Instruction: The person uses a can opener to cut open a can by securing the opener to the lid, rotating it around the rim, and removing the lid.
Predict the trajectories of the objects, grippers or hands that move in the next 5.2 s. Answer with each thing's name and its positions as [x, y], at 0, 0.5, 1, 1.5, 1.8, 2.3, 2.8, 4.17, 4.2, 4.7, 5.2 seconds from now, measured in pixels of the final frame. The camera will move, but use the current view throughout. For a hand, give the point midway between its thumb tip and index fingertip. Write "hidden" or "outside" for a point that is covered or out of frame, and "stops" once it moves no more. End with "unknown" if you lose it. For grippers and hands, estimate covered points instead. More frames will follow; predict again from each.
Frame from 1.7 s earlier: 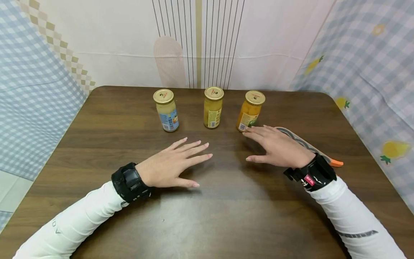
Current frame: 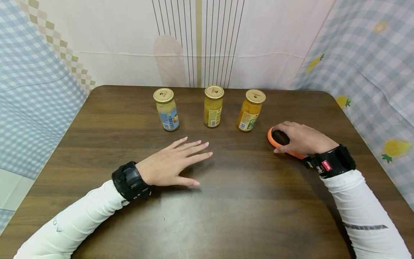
orange and gray jar opener: [301, 146] [301, 146] [300, 146] [294, 139] [293, 138] [294, 137] [293, 135] [295, 102] [296, 102] [287, 105] [275, 117]
right hand: [274, 140] [281, 138] [290, 147] [283, 135] [287, 139] [292, 142] [293, 138] [297, 103] [296, 103] [291, 104] [282, 118]

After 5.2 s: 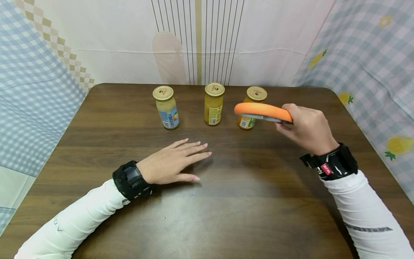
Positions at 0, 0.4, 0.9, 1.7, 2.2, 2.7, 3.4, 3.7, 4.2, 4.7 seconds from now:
orange and gray jar opener: [277, 115] [270, 125] [268, 129] [267, 133] [266, 135] [264, 136] [262, 137] [261, 138] stops
right hand: [284, 115] [276, 117] [270, 119] [272, 122] [271, 125] [268, 127] [266, 128] [266, 128] [265, 129] [263, 131]

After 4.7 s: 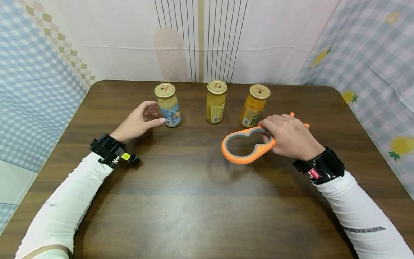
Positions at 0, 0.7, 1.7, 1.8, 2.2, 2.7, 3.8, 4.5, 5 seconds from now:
orange and gray jar opener: [261, 139] [259, 140] [257, 142] [257, 142] [256, 143] [256, 144] [255, 144] stops
blue-label jar with gold lid: [169, 105] [169, 105] [168, 105] [168, 105] [169, 105] [169, 107] [170, 112] [173, 116] [178, 121]
left hand: [163, 112] [167, 105] [178, 104] [179, 104] [179, 105] [179, 107] [181, 113] [184, 119] [189, 123]
right hand: [265, 130] [263, 132] [260, 135] [260, 135] [259, 135] [259, 136] [259, 136] [257, 138] [257, 139]

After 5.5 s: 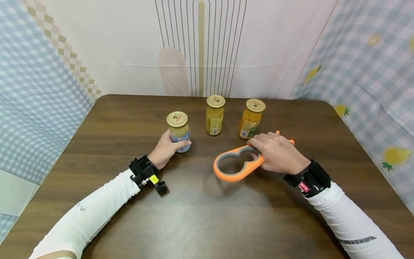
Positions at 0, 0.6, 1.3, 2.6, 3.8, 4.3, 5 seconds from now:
orange and gray jar opener: [249, 156] [249, 157] [247, 159] [243, 165] [240, 169] stops
blue-label jar with gold lid: [179, 132] [182, 134] [185, 138] [192, 143] [199, 149] [202, 152] [204, 153]
left hand: [191, 135] [193, 137] [196, 141] [203, 147] [210, 155] [213, 158] [213, 160]
right hand: [254, 149] [252, 150] [252, 151] [247, 156] [244, 158] [242, 159] [240, 159]

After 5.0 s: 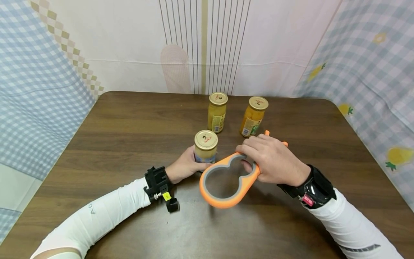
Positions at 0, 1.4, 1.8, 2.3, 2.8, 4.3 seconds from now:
orange and gray jar opener: [241, 169] [233, 152] [229, 150] [226, 149] [222, 150] [220, 152]
blue-label jar with gold lid: [206, 150] [212, 155] [215, 158] [218, 159] stops
left hand: [215, 157] [224, 161] [228, 161] [231, 162] stops
right hand: [242, 157] [236, 141] [237, 139] [232, 138] [225, 139] [232, 143]

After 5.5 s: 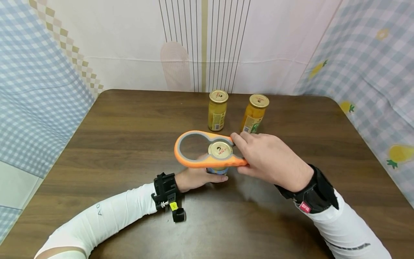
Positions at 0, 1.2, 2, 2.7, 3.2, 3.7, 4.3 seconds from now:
right hand: [240, 155] [232, 156] stops

